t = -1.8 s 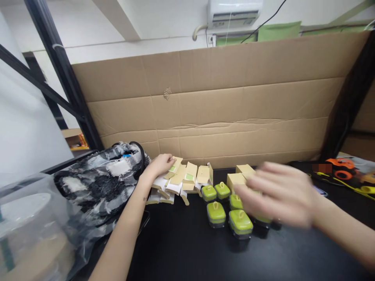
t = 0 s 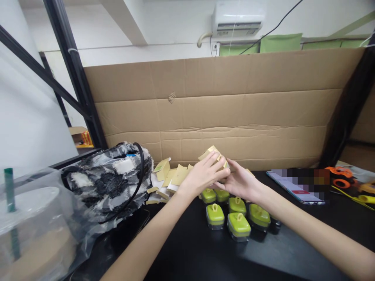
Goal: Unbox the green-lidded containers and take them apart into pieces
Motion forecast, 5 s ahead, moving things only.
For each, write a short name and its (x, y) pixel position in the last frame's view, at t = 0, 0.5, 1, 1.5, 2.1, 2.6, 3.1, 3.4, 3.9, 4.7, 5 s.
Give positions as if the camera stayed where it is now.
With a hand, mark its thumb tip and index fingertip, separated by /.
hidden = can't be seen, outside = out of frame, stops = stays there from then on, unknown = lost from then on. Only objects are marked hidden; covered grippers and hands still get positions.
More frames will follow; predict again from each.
small tan carton: (213, 158) (194, 149) (203, 155) (204, 157) (182, 172) (177, 170) (177, 170) (177, 170) (177, 170) hidden hidden
small tan carton: (244, 177) (244, 177) hidden hidden (244, 176) (217, 165) (211, 165) (215, 165) (212, 163) (202, 156) (206, 157)
green lid with loop: hidden hidden hidden hidden hidden hidden hidden hidden hidden (234, 163) (233, 178)
green lid with loop: hidden (234, 161) (235, 190) stops
clear container base: hidden (229, 165) (234, 196) stops
left hand: (220, 174)/(226, 171) (193, 157)/(189, 146) (205, 155)/(202, 152) (201, 153)/(203, 155) (182, 165)/(181, 167) (223, 178)/(217, 153) (215, 178)/(211, 159) (205, 169)/(211, 159) (213, 175)/(220, 172) (204, 163)/(192, 147) (209, 157)/(195, 152)
right hand: (224, 160)/(216, 166) (227, 166)/(223, 157) (225, 176)/(218, 156) (225, 173)/(217, 172) (237, 171)/(237, 168) (219, 178)/(216, 160) (230, 163)/(226, 170) (220, 164)/(217, 170) (221, 161)/(218, 170) (227, 168)/(231, 161) (227, 178)/(228, 170)

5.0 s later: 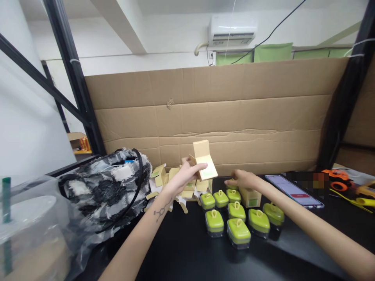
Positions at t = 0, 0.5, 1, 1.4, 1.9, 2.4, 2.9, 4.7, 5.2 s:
small tan carton: (204, 162) (206, 163) (186, 157) (179, 171) hidden hidden hidden hidden hidden
small tan carton: (251, 197) (251, 197) (251, 197) (252, 192) (227, 172) (213, 168) (214, 161) (179, 167) (171, 167)
clear container base: (230, 177) (231, 183) (232, 189) stops
left hand: (207, 163)/(193, 157) (208, 162)/(213, 163) (191, 157)/(178, 152) (178, 164)/(178, 166) (228, 188)/(220, 158) (211, 176)/(208, 161) (213, 179)/(221, 181) (180, 163)/(171, 164) (174, 159)/(164, 157)
right hand: (225, 183)/(227, 174) (221, 174)/(212, 173) (236, 181)/(229, 174) (257, 195)/(245, 184) (228, 181)/(228, 166) (219, 173)/(216, 170) (222, 163)/(215, 174) unknown

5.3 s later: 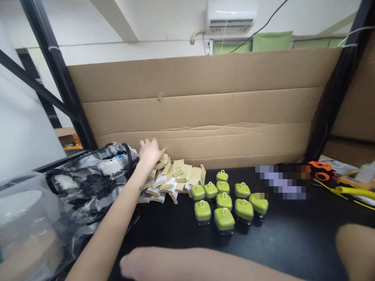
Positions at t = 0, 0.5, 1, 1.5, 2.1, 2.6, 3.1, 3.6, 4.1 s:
green lid with loop: (203, 209) (203, 209) (201, 214) (199, 213) (200, 205) (207, 225) stops
clear container base: (203, 221) (203, 221) (201, 227) (198, 224) (199, 215) (197, 207) (181, 203) (181, 202) hidden
green lid with loop: (198, 191) (198, 191) (198, 191) (198, 191) (198, 191) (198, 191) (196, 186) (200, 199) (194, 196)
clear container base: (198, 198) (198, 198) (198, 198) hidden hidden hidden (195, 195) (199, 207) (193, 206)
clear container base: (224, 229) (224, 229) (225, 225) (224, 221) stops
left hand: (165, 147)/(156, 143) (206, 191)/(200, 178) (208, 243)/(199, 203) (202, 237)/(206, 209) (205, 221)/(197, 206) (201, 218)/(192, 199) (181, 213)/(183, 198) (186, 210)/(185, 193) (192, 211)/(192, 194)

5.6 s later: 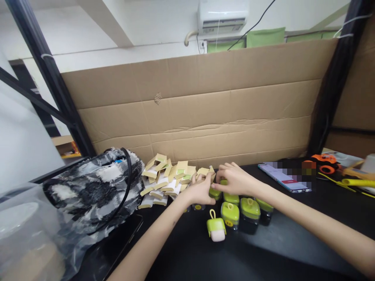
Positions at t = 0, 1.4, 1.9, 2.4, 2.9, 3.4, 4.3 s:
green lid with loop: (214, 192) (260, 186) (260, 186) (260, 186) (260, 186) hidden hidden
green lid with loop: (230, 212) (230, 212) (229, 206) (241, 161) (258, 177) hidden hidden
clear container base: (230, 224) (230, 224) (228, 218) (180, 207) (178, 216) (179, 222) (179, 222)
green lid with loop: (225, 176) (225, 176) (225, 176) (225, 176) (225, 176) (216, 170) (214, 206)
clear container base: hidden hidden hidden hidden hidden (213, 176) (209, 217)
left hand: (216, 205)/(216, 176) (226, 214)/(225, 194) (234, 227)/(228, 189) (178, 218)/(186, 198) (177, 229)/(183, 205) (195, 187)/(191, 178) (211, 222)/(208, 194)
right hand: (214, 185)/(220, 186) (254, 170)/(254, 175) (227, 200)/(232, 203) (244, 154)/(245, 157) (240, 165)/(244, 168) (219, 162)/(220, 167) (220, 185)/(220, 177)

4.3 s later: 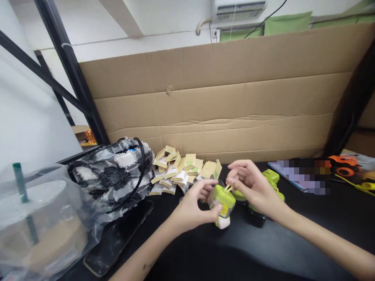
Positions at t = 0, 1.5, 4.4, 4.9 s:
green lid with loop: (224, 196) (232, 218) (252, 218) (252, 218)
clear container base: (218, 206) (205, 206) stops
left hand: (220, 211)/(218, 185) (200, 219)/(202, 195) unknown
right hand: (232, 176)/(232, 169) (237, 223)/(233, 217) (234, 172)/(233, 174) (227, 190)/(216, 172)

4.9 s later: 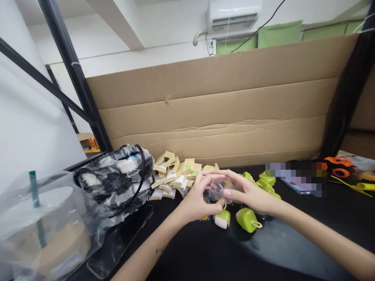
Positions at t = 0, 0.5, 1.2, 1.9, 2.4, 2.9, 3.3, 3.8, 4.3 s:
green lid with loop: (222, 219) (226, 219) (232, 234) (241, 214) (291, 196) stops
clear container base: (214, 191) (218, 199) (221, 207) (219, 203) (217, 201) stops
green lid with loop: (270, 198) (270, 198) (270, 198) (270, 198) (270, 198) (274, 190) (229, 195) (231, 195) (274, 191)
clear container base: (271, 208) (271, 208) (271, 208) (271, 208) (271, 208) (273, 198) (226, 205) (219, 209) (168, 196)
left hand: (222, 203)/(222, 180) (226, 230)/(228, 220) (229, 251)/(242, 250) (248, 220)/(227, 201) unknown

